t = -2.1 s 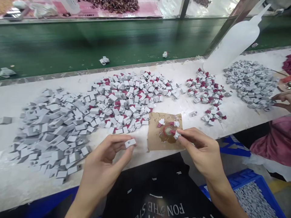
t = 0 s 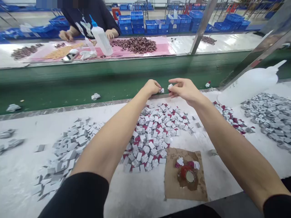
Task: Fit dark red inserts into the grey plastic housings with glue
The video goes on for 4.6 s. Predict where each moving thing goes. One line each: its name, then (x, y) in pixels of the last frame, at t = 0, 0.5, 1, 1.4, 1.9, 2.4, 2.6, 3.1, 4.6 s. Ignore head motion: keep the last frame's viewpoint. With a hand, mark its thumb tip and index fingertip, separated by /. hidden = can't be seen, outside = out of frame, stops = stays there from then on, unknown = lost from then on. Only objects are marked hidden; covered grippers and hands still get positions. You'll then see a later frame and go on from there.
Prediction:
grey piece with dark red insert: (162, 90) (142, 119) stops
grey plastic housing: (153, 130) (138, 119) stops
grey piece with dark red insert: (170, 87) (191, 142) (215, 188) (215, 196) (210, 193) (206, 191) (212, 193) (222, 188) hidden
grey plastic housing: hidden hidden hidden (100, 185) (148, 188) (151, 184) (170, 187) (202, 175) hidden
grey piece with dark red insert: (208, 85) (208, 85) (208, 85) (208, 85) (208, 85) (208, 85) (208, 85) (208, 85) (194, 96)
left hand: (162, 87)/(160, 87) (188, 144)/(191, 145) (97, 188)/(100, 173) (104, 187)/(105, 181) (143, 190)/(152, 189) (151, 189)/(152, 182) (171, 190)/(172, 182) (205, 175)/(205, 168) (174, 96)/(178, 91)
right hand: (167, 88)/(166, 85) (186, 147)/(195, 141) (216, 189)/(213, 178) (215, 194)/(212, 180) (209, 188)/(208, 183) (204, 186)/(202, 180) (208, 184)/(208, 179) (216, 177)/(210, 165) (195, 95)/(193, 93)

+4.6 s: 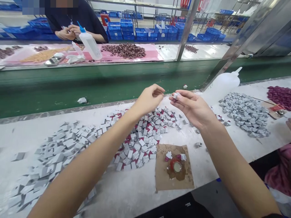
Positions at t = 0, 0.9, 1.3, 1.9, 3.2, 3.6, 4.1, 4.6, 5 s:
grey piece with dark red insert: (176, 96) (197, 182) (197, 182) (187, 176) (178, 158) (141, 99) (148, 93) (122, 123) (122, 123)
grey plastic housing: hidden hidden (80, 184) (137, 188) (177, 167) (157, 152) (136, 136) (119, 123) (119, 123)
grey piece with dark red insert: (185, 87) (185, 87) (185, 87) (185, 87) (185, 87) (176, 92) (166, 97) (183, 140) outside
left hand: (160, 97)/(164, 93) (98, 188)/(98, 177) (80, 186)/(78, 183) (140, 187)/(139, 177) (177, 158)/(175, 154) (140, 104)/(140, 99) (153, 89)/(149, 90) (184, 143)/(183, 136) outside/(195, 212)
right hand: (175, 95)/(175, 94) (201, 178)/(199, 168) (198, 176)/(196, 169) (191, 174)/(186, 169) (178, 158)/(175, 154) (145, 92)/(142, 88) (166, 96)/(163, 93) (181, 143)/(183, 132) (184, 210)/(186, 200)

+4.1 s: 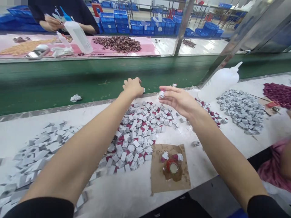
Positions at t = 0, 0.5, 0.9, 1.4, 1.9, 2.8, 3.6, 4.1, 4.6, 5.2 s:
grey piece with dark red insert: (143, 90) (108, 126) stops
grey plastic housing: (125, 142) (104, 127) stops
grey piece with dark red insert: (162, 94) (186, 156) outside outside (186, 192) (189, 195) (144, 136) (131, 89) (127, 95) (116, 109)
grey plastic housing: hidden hidden hidden hidden (96, 176) (170, 182) (140, 138) hidden hidden (113, 110)
grey piece with dark red insert: (174, 85) (174, 85) (174, 85) (174, 85) (174, 85) (174, 85) (174, 85) (173, 96) (171, 108) outside
left hand: (149, 86)/(144, 87) (181, 146)/(180, 137) outside (137, 207)/(139, 190) (100, 180)/(102, 174) (175, 178)/(172, 169) (140, 142)/(139, 134) (131, 91)/(130, 89) (154, 92)/(156, 101) outside/(166, 213)
right hand: (162, 93)/(159, 89) (178, 147)/(180, 135) outside/(183, 210) (187, 210)/(185, 212) (189, 181)/(184, 180) (186, 180)/(184, 175) (146, 129)/(137, 122) (140, 87)/(137, 86) (167, 110)/(168, 102) outside/(169, 210)

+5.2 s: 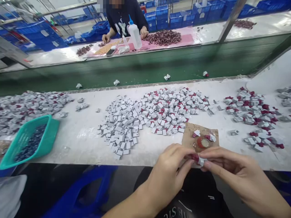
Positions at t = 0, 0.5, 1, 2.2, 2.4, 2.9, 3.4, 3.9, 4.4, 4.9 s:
grey piece with dark red insert: (198, 159) (217, 152) (217, 143) (218, 130) (206, 119) (164, 73) (182, 74) (175, 81) stops
grey plastic housing: hidden hidden (171, 143) (215, 126) (201, 117) (189, 102) (179, 91) (172, 81) stops
grey piece with dark red insert: (206, 74) (206, 74) (206, 74) (206, 74) (206, 74) (208, 79) (211, 85) (226, 143) (220, 148) (219, 143)
grey plastic housing: hidden hidden hidden hidden hidden hidden hidden hidden (149, 132) (171, 143)
left hand: (190, 159)/(195, 156) (135, 130)/(132, 131) (168, 144)/(169, 143) (216, 135)/(215, 133) (204, 126)/(200, 124) (165, 70)/(162, 74) (188, 71)/(184, 67) (134, 126)/(134, 122) (149, 135)/(148, 131) (172, 144)/(169, 141)
right hand: (201, 161)/(197, 156) (218, 153)/(217, 152) (218, 148)/(215, 145) (213, 132)/(211, 129) (201, 124)/(197, 122) (165, 76)/(164, 73) (207, 87)/(209, 83) (229, 142)/(229, 141) (222, 149)/(221, 147) (223, 146)/(220, 142)

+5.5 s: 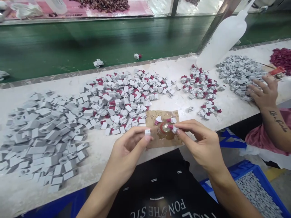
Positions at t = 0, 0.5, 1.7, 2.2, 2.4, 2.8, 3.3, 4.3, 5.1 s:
grey piece with dark red insert: (173, 128) (175, 122) (130, 54) (101, 53) stops
grey plastic housing: (147, 133) (167, 121) hidden (98, 55) stops
grey piece with dark red insert: (137, 56) (137, 56) (155, 65) (170, 90) (178, 106) (191, 127) (173, 130) (173, 121) (118, 54)
grey plastic housing: hidden hidden hidden hidden hidden (37, 119) (140, 139) (164, 120) hidden
left hand: (152, 133)/(152, 132) (171, 124)/(172, 120) (136, 57)/(132, 55) (34, 105)/(44, 105) (44, 125)/(47, 123) (42, 116)/(37, 120) (144, 141)/(141, 138) (168, 123)/(168, 120) (122, 65)/(120, 64)
right hand: (177, 129)/(173, 127) (176, 124)/(173, 119) (143, 61)/(145, 61) unknown

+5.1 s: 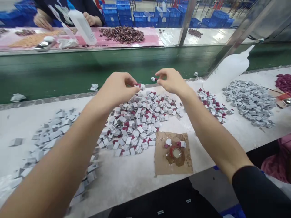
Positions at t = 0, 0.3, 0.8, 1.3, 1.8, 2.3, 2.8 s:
grey piece with dark red insert: (140, 87) (144, 80) (133, 90) stops
grey piece with dark red insert: (154, 79) (153, 76) (172, 107) (200, 152) (194, 154) (185, 157) (190, 158)
grey plastic housing: hidden hidden hidden (94, 148) (134, 170) (139, 176) (171, 155)
left hand: (140, 91)/(139, 90) (145, 85)/(144, 83) (89, 134)/(88, 132) (98, 150)/(97, 147) (133, 176)/(133, 172) (142, 178)/(141, 173) (176, 158)/(173, 152)

